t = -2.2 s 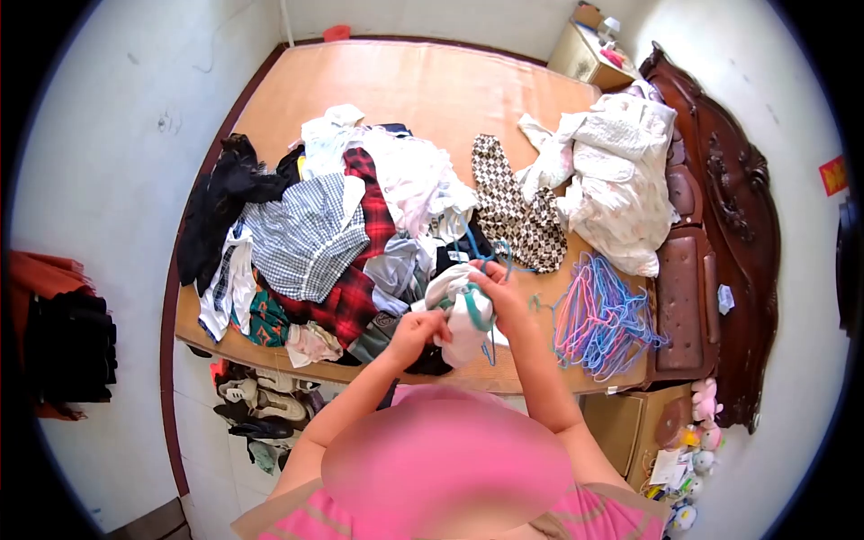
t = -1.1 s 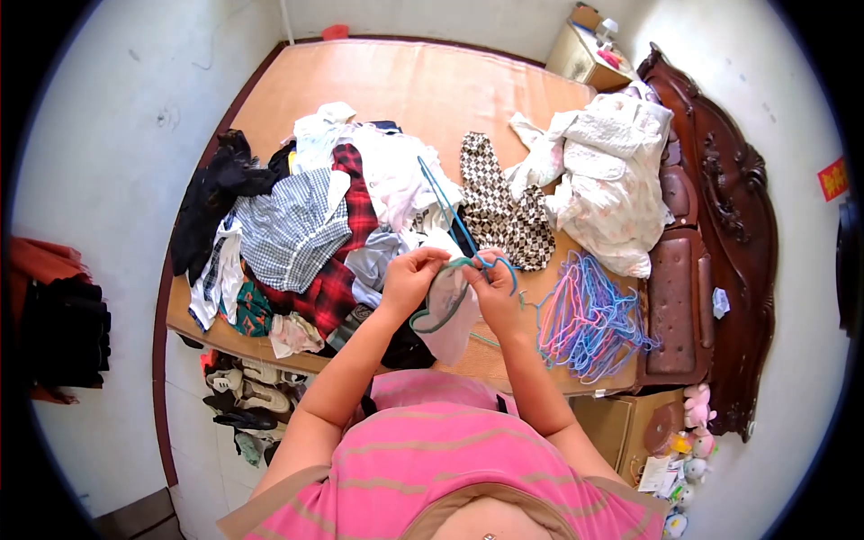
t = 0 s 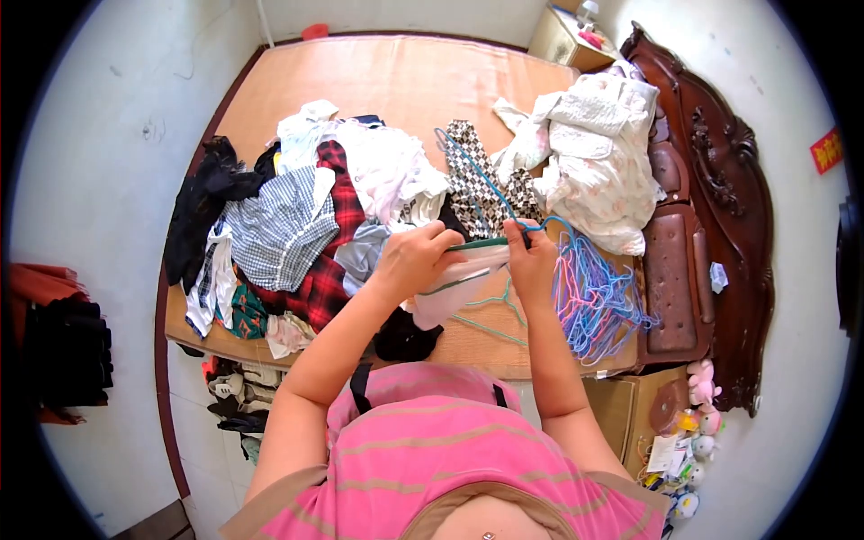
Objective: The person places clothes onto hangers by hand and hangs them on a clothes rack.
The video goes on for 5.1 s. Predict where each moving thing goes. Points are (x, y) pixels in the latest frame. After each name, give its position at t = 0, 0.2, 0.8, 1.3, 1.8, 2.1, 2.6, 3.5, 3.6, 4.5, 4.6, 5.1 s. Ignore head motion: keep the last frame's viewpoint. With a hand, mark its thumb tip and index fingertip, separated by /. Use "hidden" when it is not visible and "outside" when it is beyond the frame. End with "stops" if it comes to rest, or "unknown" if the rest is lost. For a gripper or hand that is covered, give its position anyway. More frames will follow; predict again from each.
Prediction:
white T-shirt with green trim: (456, 281) (457, 265) (417, 257) (475, 186) (522, 189) (489, 271) (463, 296) (475, 164) (485, 175) stops
blue hanger: (497, 196) (498, 203) (520, 262) (493, 267) (554, 218) (503, 232) (534, 267) (467, 219) (456, 236) stops
black and white gingham shirt: (281, 227) (281, 227) (281, 227) (281, 227) (281, 227) (281, 227) (281, 227) (281, 227) (281, 227) (327, 251) (346, 256) (333, 255)
green hanger: (491, 316) (491, 316) (491, 316) (491, 316) (491, 316) (491, 316) (491, 316) (491, 316) (491, 316) (498, 257) (500, 257) (513, 211)
left hand: (459, 247)/(458, 239) (444, 235)/(440, 229) (411, 199)/(416, 201) (437, 240)/(441, 220) (461, 299)/(455, 278) (439, 251)/(425, 215) (389, 254)/(386, 250) (358, 296)/(352, 286) (348, 285)/(343, 276) (385, 296)/(376, 294) (409, 304)/(400, 299) (382, 260)/(370, 254)
right hand: (508, 222)/(510, 228) (503, 227)/(503, 229) (552, 277)/(546, 269) (536, 225)/(522, 219) (566, 183)/(550, 191) (503, 235)/(500, 235) (564, 270)/(556, 266) (487, 231)/(490, 207) (479, 264)/(485, 241) (497, 321)/(502, 315) (496, 322)/(503, 318) (507, 304)/(508, 287)

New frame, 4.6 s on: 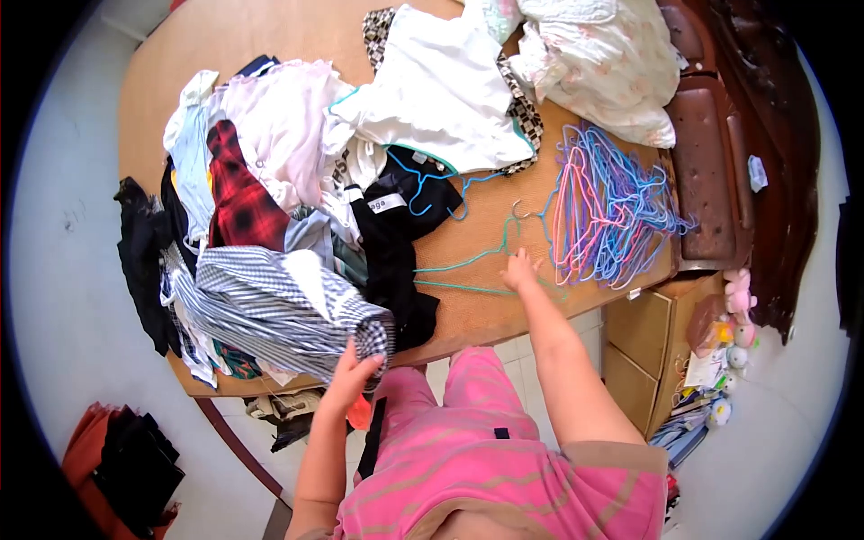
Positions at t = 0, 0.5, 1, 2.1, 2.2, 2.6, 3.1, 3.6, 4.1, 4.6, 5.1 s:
blue hanger: (421, 175) (421, 175) (421, 175) (421, 175) (421, 175) (421, 175) (421, 175) (421, 175) (421, 175) (421, 175) (435, 165)
black and white gingham shirt: (281, 308) (264, 322) (239, 349) (372, 342) (351, 308) (387, 480) (430, 478) (448, 459) (395, 374) (390, 306) (402, 297)
green hanger: (489, 270) (484, 449) hidden hidden hidden hidden outside outside outside (388, 329) (397, 319)
light blue hanger: (468, 186) (468, 186) (468, 186) (468, 186) (468, 186) (468, 186) (468, 186) (468, 186) (468, 186) (468, 186) (459, 203)
left hand: (379, 357)/(369, 331) (319, 321)/(303, 307) (318, 321)/(289, 304) (424, 469)/(389, 440) (424, 504)/(377, 459) (224, 428)/(140, 452) (282, 473)/(235, 448) (421, 490)/(418, 467) (346, 430)/(342, 427) (403, 358)/(416, 334) (411, 344)/(412, 333)
right hand: (504, 272)/(511, 262) (513, 315)/(511, 291) (430, 395)/(416, 371) (429, 367)/(488, 270) (384, 392)/(397, 309) outside (634, 503)/(631, 482) (571, 432)/(583, 422) (399, 399)/(397, 387) (436, 244)/(435, 240) (455, 164)/(453, 166)

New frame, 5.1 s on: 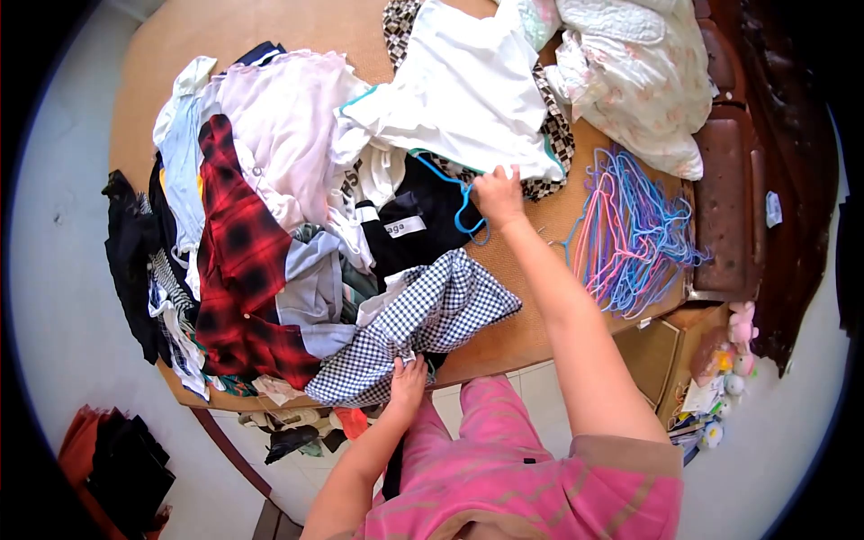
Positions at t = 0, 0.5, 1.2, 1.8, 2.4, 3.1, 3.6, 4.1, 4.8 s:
white T-shirt with green trim: (466, 92) (506, 113) hidden hidden outside outside outside outside outside
blue hanger: (459, 185) (464, 206) (719, 508) outside outside outside outside outside outside
black and white gingham shirt: (412, 324) (434, 325) hidden hidden outside outside outside outside outside
green hanger: (420, 360) (424, 361) hidden outside outside outside outside outside outside
brown houndstooth garment: (555, 128) (554, 152) (607, 475) outside outside outside hidden hidden outside
light blue hanger: (483, 229) (479, 244) (698, 491) outside outside outside outside outside outside
left hand: (419, 374)/(421, 362) (433, 385)/(427, 379) outside outside outside outside outside outside outside
right hand: (482, 187)/(479, 188) (483, 222)/(491, 217) (669, 512)/(653, 501) outside outside outside outside outside outside

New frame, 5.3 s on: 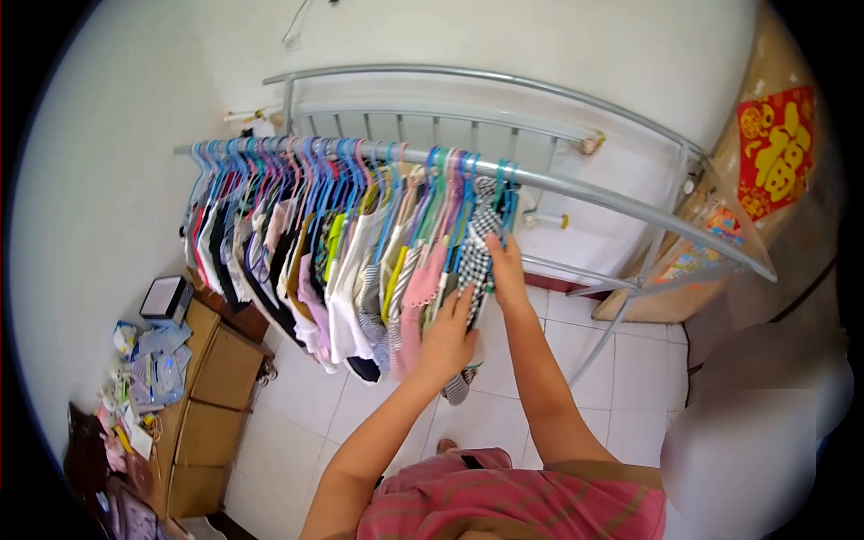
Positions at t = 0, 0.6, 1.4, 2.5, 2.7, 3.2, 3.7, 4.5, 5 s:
black and white gingham shirt: (475, 256) (391, 276) hidden hidden hidden hidden hidden hidden hidden
left hand: (472, 332)/(470, 285) (286, 382)/(270, 354) outside/(167, 534) unknown
right hand: (490, 234)/(488, 228) (289, 363)/(283, 343) (180, 539)/(176, 539) unknown

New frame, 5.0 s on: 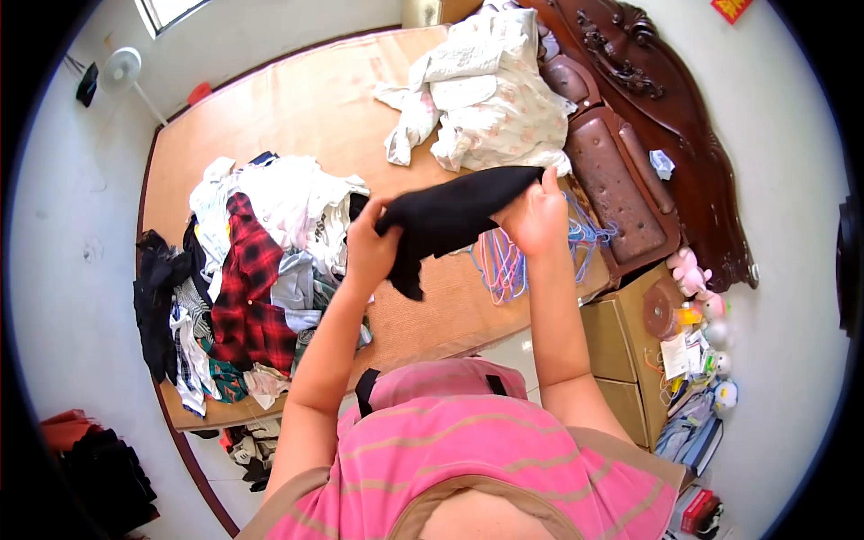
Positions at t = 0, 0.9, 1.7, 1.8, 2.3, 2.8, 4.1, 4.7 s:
small black garment: (445, 219) (413, 265) (430, 287) (420, 283) (406, 289) (427, 307) (418, 290) (402, 274)
pink plastic hanger: (499, 263) (498, 246) (483, 236) (471, 243) (416, 236) (400, 287) (419, 247) (401, 250)
left hand: (397, 227)/(395, 204) (401, 247)/(412, 249) (418, 286)/(406, 284) (411, 284)/(403, 280) (376, 262)/(375, 257) (426, 274)/(427, 259) (387, 259)/(372, 256) (368, 253)/(356, 256)
right hand: (548, 162)/(498, 150) (518, 255)/(514, 256) (491, 226)/(490, 223) (481, 233)/(478, 231) (440, 237)/(425, 237) (424, 296)/(408, 288) (440, 248)/(433, 243) (419, 254)/(409, 247)

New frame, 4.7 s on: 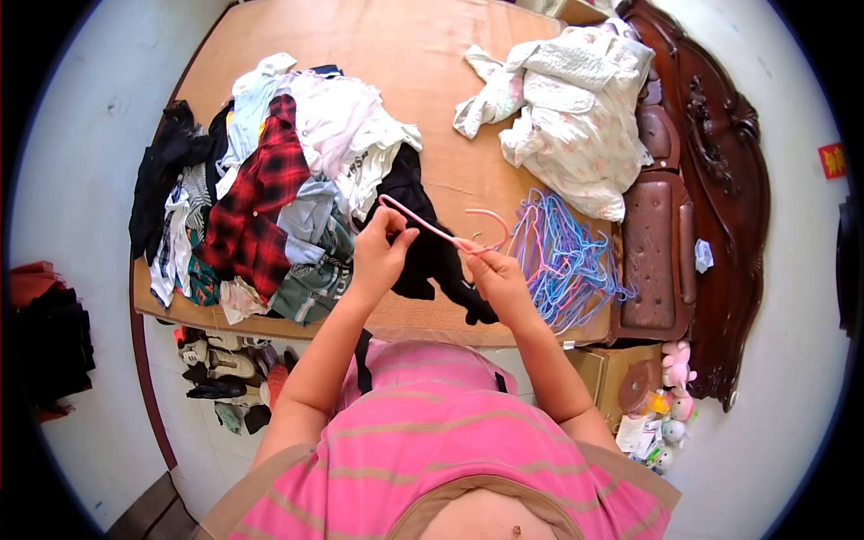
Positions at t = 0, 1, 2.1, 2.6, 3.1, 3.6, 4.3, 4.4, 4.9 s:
small black garment: (429, 256) (493, 145) (489, 170) (489, 170) (489, 170) (489, 170) (489, 170) hidden hidden
pink plastic hanger: (443, 235) (468, 157) (446, 214) (446, 214) (446, 214) (446, 214) hidden hidden hidden
red plaid shirt with grey hood: (259, 209) (263, 202) (364, 236) (408, 248) (382, 284) (382, 266) (435, 223) (452, 200) (498, 166)
pink hanger with metal hook: (537, 256) (537, 256) (527, 257) (530, 266) (546, 278) (523, 251) (515, 257) (528, 248) (566, 250)
left hand: (410, 228)/(396, 226) (308, 246)/(305, 236) (396, 214)/(409, 219) (435, 223)/(452, 207) (397, 270)/(399, 261) (386, 239)/(387, 231) (445, 213)/(443, 208) (451, 214)/(447, 195) (416, 229)/(417, 218)
right hand: (467, 257)/(459, 242) (475, 166)/(473, 154) (525, 271)/(539, 268) (539, 261)/(541, 260) (562, 279)/(569, 283) (536, 271)/(541, 280) (530, 238)/(514, 233) (549, 237)/(531, 228) (620, 201)/(611, 219)

